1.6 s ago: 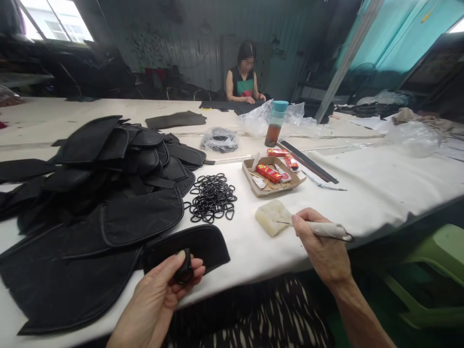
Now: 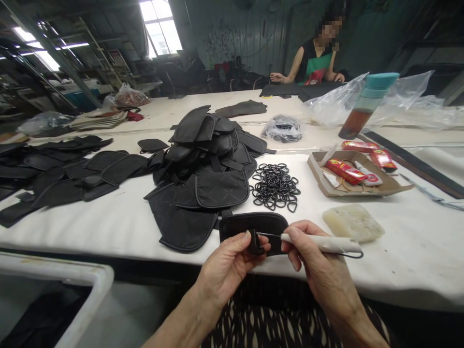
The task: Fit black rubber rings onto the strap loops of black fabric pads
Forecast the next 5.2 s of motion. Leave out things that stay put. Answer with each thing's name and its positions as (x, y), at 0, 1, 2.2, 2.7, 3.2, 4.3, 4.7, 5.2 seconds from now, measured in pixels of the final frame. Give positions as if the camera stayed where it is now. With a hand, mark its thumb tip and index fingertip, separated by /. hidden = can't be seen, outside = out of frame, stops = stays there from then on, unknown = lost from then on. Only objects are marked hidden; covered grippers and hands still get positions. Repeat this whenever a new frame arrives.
white-handled awl: (315, 243) (345, 282) (273, 287) (294, 274) (315, 260) (277, 206) (277, 202) (270, 207)
black fabric pad with strap: (254, 233) (253, 235) (248, 237) (209, 228) (68, 188) stops
black fabric pad with strap: (219, 189) (219, 189) (219, 189) (219, 189) (219, 189) (242, 190) (244, 236) (258, 248)
black rubber D-ring: (256, 251) (251, 254) (250, 259) (219, 258) hidden hidden hidden hidden
left hand: (253, 234)/(260, 237) (249, 232)/(256, 241) (248, 235)/(254, 250) (217, 227)/(226, 236) (151, 167)/(152, 163) (223, 177)/(229, 176) (238, 199)/(244, 204) (251, 217)/(253, 231)
right hand: (290, 229)/(287, 242) (302, 263)/(306, 269) (257, 260)/(251, 255) unknown

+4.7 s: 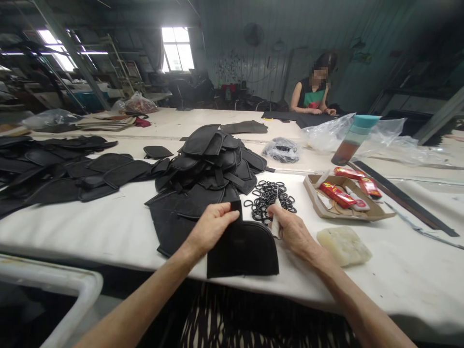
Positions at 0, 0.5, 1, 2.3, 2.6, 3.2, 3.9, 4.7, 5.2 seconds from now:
white-handled awl: (276, 218) (269, 222) (275, 225) (279, 224) (269, 233) (283, 226) (274, 229) (264, 240) (263, 245)
black fabric pad with strap: (243, 249) (255, 264) (260, 270) (261, 274) (261, 276) (261, 275) (261, 277) (263, 280) (264, 282)
black rubber D-ring: hidden hidden hidden (268, 219) (258, 225) hidden hidden (254, 227) (254, 227)
left hand: (243, 212)/(247, 218) (253, 230)/(253, 245) (255, 231)/(255, 242) (257, 233)/(259, 237) (257, 233)/(257, 240) (254, 237)/(257, 239) (255, 235)/(259, 239) (257, 232)/(260, 240) (253, 241)/(256, 220)
right hand: (278, 224)/(268, 219) (275, 225)/(261, 220) (282, 231)/(270, 233) (274, 222)/(268, 216) (269, 230)/(258, 230) (287, 227)/(276, 223) (280, 225)/(269, 226) (265, 233)/(255, 232) (261, 238)/(255, 241)

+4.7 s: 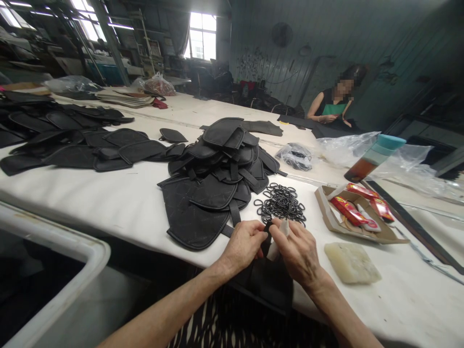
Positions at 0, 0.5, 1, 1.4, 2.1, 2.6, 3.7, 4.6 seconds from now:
white-handled awl: (278, 241) (276, 246) (277, 245) (289, 233) (283, 274) (289, 304) (282, 270) (305, 250)
black fabric pad with strap: (266, 280) (266, 282) (265, 278) (267, 275) (260, 249) (263, 254) (258, 257) (264, 250)
black rubber D-ring: (269, 226) (268, 226) (267, 233) (267, 234) (266, 248) (264, 262) (266, 258) (260, 275)
left hand: (269, 232)/(271, 241) (263, 240)/(267, 220) (267, 236)/(273, 232) (267, 237)/(271, 236) (258, 230)/(268, 256) (269, 248)/(275, 268) (271, 260)/(272, 283) (268, 250)/(273, 258)
right hand: (280, 234)/(268, 231) (275, 239)/(266, 240) (280, 243)/(267, 241) (274, 232)/(281, 230) (271, 265)/(262, 261) (278, 283)/(268, 276) (282, 269)/(279, 260) (285, 243)/(297, 242)

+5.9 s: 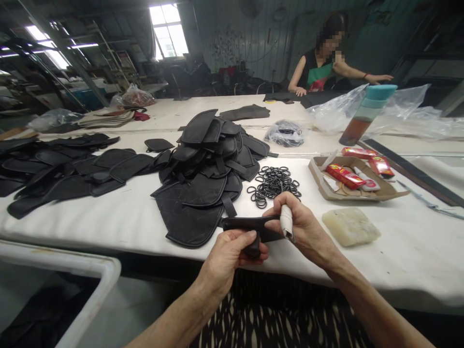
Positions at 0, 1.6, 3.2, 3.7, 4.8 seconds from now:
white-handled awl: (286, 220) outside (410, 247) (316, 237) (310, 266)
black fabric pad with strap: (252, 230) (256, 221) (256, 223) stops
black rubber D-ring: (252, 253) (251, 241) (253, 241) (255, 242) (251, 243)
left hand: (258, 231)/(264, 242) (261, 224)/(261, 233) stops
right hand: (269, 223)/(276, 214) (441, 266)/(413, 246) (403, 234)/(389, 239) (298, 226)/(290, 230) (282, 255)/(277, 255)

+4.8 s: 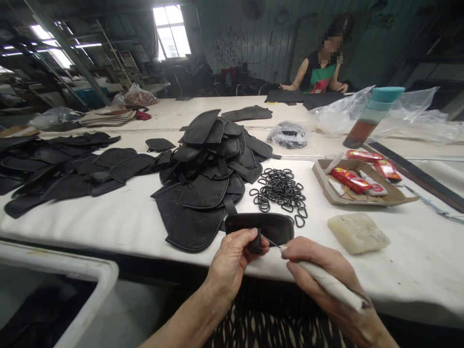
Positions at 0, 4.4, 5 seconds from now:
white-handled awl: (319, 276) (370, 271) (300, 225)
black fabric pad with strap: (260, 230) (118, 168) (118, 168)
black fabric pad with strap: (205, 192) (219, 208) (262, 250)
left hand: (259, 228)/(264, 238) (223, 192)/(218, 190) (262, 222)/(256, 225)
right hand: (289, 263)/(283, 263) (336, 259)/(338, 265) (300, 222)/(290, 217)

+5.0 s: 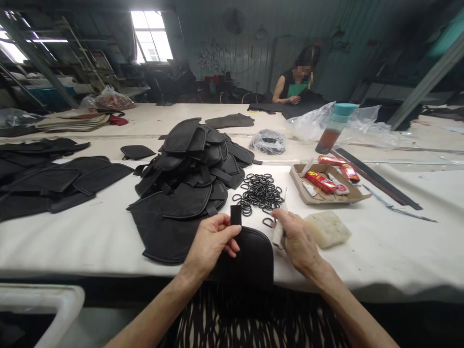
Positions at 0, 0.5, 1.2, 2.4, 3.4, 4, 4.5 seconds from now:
white-handled awl: (279, 227) (275, 221) (271, 216) (280, 225) (254, 234) (263, 227) (266, 214)
black fabric pad with strap: (243, 255) (248, 266) (248, 269) (248, 269) (245, 271) (248, 269) (244, 240)
black rubber D-ring: (268, 222) (268, 222) (266, 218) (270, 218) (247, 223) (246, 229) (250, 215)
left hand: (243, 227)/(237, 231) (249, 231)/(250, 232) (248, 231)/(251, 234) (248, 232)/(251, 234) (246, 230)/(252, 233) (246, 233)/(247, 230) (237, 221)/(250, 244)
right hand: (279, 224)/(270, 221) (279, 226)/(268, 217) (277, 223)/(267, 214) (287, 232)/(276, 221) (253, 230)/(245, 235) (251, 230)/(257, 226) (252, 218)/(258, 211)

